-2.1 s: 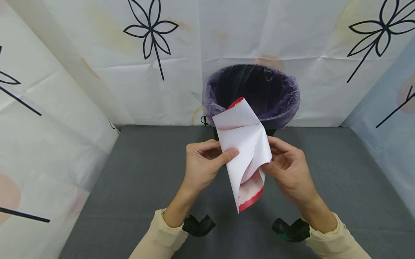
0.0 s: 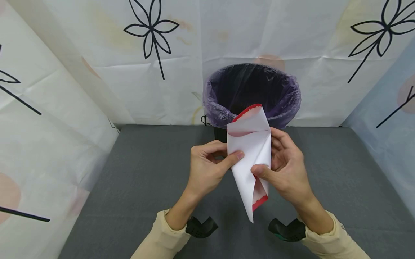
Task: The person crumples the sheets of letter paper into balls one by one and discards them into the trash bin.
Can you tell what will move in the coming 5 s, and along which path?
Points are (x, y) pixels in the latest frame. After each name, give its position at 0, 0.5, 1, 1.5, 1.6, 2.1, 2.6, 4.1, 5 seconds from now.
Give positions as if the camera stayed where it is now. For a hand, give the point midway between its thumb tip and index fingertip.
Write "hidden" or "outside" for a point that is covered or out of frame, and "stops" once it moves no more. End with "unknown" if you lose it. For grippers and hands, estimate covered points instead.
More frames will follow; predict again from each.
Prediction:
white letter paper with red edge: (250, 153) (248, 151) (246, 149) (249, 151) (251, 151) (255, 146) (256, 146) (251, 141) (248, 141)
left hand: (239, 152) (237, 151) (234, 150) (237, 151) (240, 154) (245, 161) (247, 157) (243, 149) (244, 152)
right hand: (255, 146) (254, 146) (257, 143) (255, 143) (256, 142) (260, 141) (259, 141) (256, 139) (257, 155)

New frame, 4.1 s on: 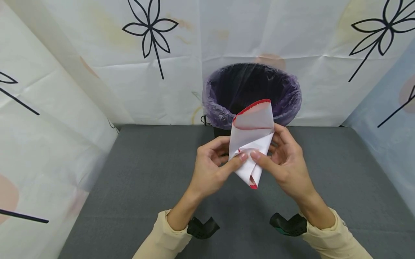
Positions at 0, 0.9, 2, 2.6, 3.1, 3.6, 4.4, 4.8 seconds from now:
left hand: (243, 150) (244, 153) (242, 151) (245, 155) (250, 159) (242, 158) (247, 153) (242, 148)
right hand: (256, 140) (257, 156) (259, 149) (254, 147) (257, 142) stops

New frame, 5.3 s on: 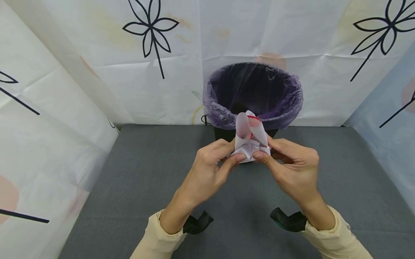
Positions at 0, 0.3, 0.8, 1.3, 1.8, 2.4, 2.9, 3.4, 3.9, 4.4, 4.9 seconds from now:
white letter paper with red edge: (251, 140) (250, 140) (250, 137) (250, 142) (252, 142) (256, 141) stops
left hand: (244, 151) (244, 153) (243, 161) (243, 168) (242, 170) (241, 169) (240, 171) (243, 169) (245, 171) (242, 169) (244, 165)
right hand: (259, 146) (258, 148) (259, 145) (259, 151) (258, 154) (258, 148) (258, 152) stops

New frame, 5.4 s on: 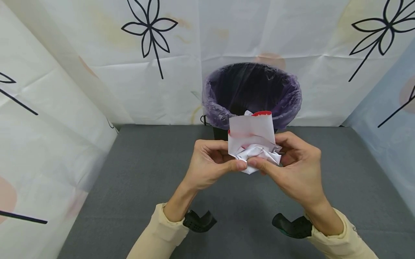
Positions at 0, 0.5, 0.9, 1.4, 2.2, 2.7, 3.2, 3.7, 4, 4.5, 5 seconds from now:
white letter paper with red edge: (253, 142) (246, 139) (249, 139) (250, 140) (254, 136) (252, 137) (252, 131) (249, 138) (251, 144) (253, 149) (251, 149)
left hand: (243, 159) (238, 150) (240, 150) (246, 148) (251, 147) (245, 145) (243, 136) (240, 144) (241, 147) (244, 150) (241, 149)
right hand: (256, 152) (259, 147) (267, 151) (259, 150) (258, 144) (257, 155) (259, 151) (257, 159) (258, 165) (259, 170) (260, 159)

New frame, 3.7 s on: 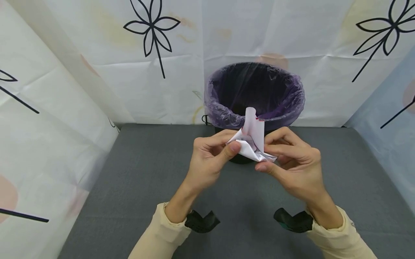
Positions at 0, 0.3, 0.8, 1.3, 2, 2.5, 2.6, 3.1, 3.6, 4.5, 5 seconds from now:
white letter paper with red edge: (252, 139) (254, 144) (256, 150) (254, 149) (251, 149) (251, 143) (251, 142) (253, 146) (255, 142) stops
left hand: (242, 144) (244, 148) (247, 150) (244, 149) (241, 152) (237, 135) (236, 136) (238, 137) (250, 143) stops
right hand: (260, 160) (262, 166) (262, 171) (264, 160) (260, 159) (257, 154) (259, 153) (260, 156) (266, 142) (266, 150) (263, 148)

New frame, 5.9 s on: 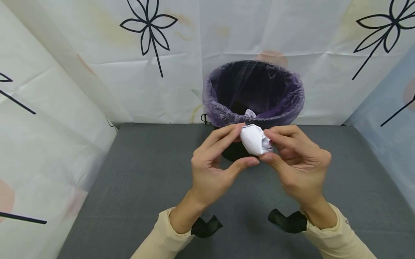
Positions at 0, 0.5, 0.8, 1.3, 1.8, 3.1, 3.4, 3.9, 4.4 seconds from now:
white letter paper with red edge: (255, 140) (256, 145) (255, 147) (251, 148) (252, 145) (253, 145) (254, 142) (252, 118) (264, 53)
left hand: (249, 144) (252, 145) (253, 147) (250, 147) (247, 148) (252, 145) (249, 142) (246, 118) (260, 51)
right hand: (264, 147) (265, 150) (264, 151) (261, 153) (259, 148) (258, 148) (257, 142) (256, 120) (268, 57)

